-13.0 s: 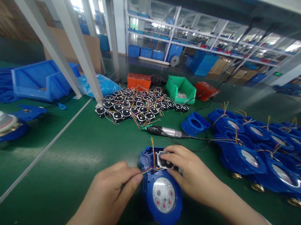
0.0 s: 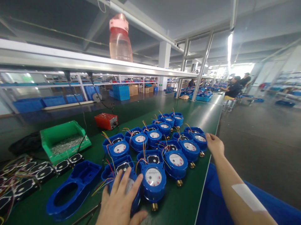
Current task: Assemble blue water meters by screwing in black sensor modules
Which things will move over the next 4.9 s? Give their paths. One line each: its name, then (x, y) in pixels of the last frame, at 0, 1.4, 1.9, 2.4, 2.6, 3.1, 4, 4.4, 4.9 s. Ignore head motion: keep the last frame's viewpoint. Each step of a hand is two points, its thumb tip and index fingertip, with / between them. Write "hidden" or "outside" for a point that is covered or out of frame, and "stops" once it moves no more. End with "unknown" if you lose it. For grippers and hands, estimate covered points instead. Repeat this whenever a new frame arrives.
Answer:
assembled blue water meter: (122, 184) (80, 216) hidden hidden hidden hidden hidden hidden hidden
black sensor module: (123, 168) (111, 172) hidden hidden hidden hidden hidden hidden hidden
blue plastic meter housing: (74, 189) (74, 189) (75, 179) (81, 175) (78, 178) (62, 191) (4, 217) outside hidden
left hand: (134, 206)/(139, 176) outside/(125, 189) unknown
right hand: (205, 135)/(207, 136) (165, 124)/(172, 117) (71, 182)/(84, 167) (79, 175)/(83, 177) (76, 176)/(81, 180) (74, 193)/(69, 185) outside unknown

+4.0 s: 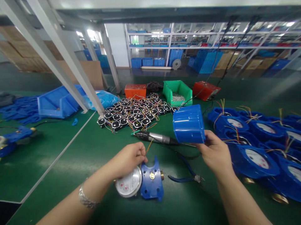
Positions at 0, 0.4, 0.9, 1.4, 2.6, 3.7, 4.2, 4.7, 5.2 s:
blue plastic meter housing: (189, 124) (161, 147) (155, 151) (151, 154) (143, 157) (143, 177) (143, 174) (146, 182) (148, 183)
water meter body with white dial and blue base plate: (139, 181) (140, 182) (138, 184) (138, 184) (138, 184) (138, 181) (137, 178) (147, 190) (148, 192)
left hand: (143, 158)/(144, 157) (145, 158)/(146, 159) (146, 157)/(144, 159) (146, 157)/(142, 160) (136, 147)/(136, 147) (125, 174)/(134, 158) (125, 171)/(131, 159) (142, 176)/(131, 146) (145, 177)/(140, 147)
right hand: (193, 138)/(193, 136) (173, 156)/(170, 154) (168, 160)/(166, 157) (165, 163)/(163, 161) (157, 169)/(154, 164) (151, 147)/(156, 152) (166, 147)/(168, 150) (159, 164)/(159, 156) (163, 176)/(158, 152)

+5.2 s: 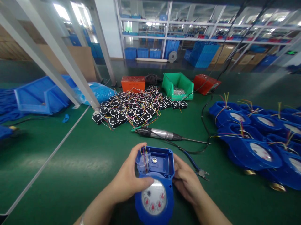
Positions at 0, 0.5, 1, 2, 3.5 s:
water meter body with white dial and blue base plate: (154, 191) (154, 193) (159, 192) (162, 192) (162, 193)
blue-handled cutting pliers: (194, 166) (194, 166) (193, 163) (196, 147) (162, 150)
left hand: (154, 179)/(145, 145) (154, 177)/(144, 146) (154, 171)/(146, 147) (144, 154)/(148, 147) (144, 153)/(148, 148)
right hand: (171, 175)/(163, 149) (171, 171)/(165, 148) (182, 169)/(186, 151) (218, 147)/(199, 125) (167, 152)/(166, 136)

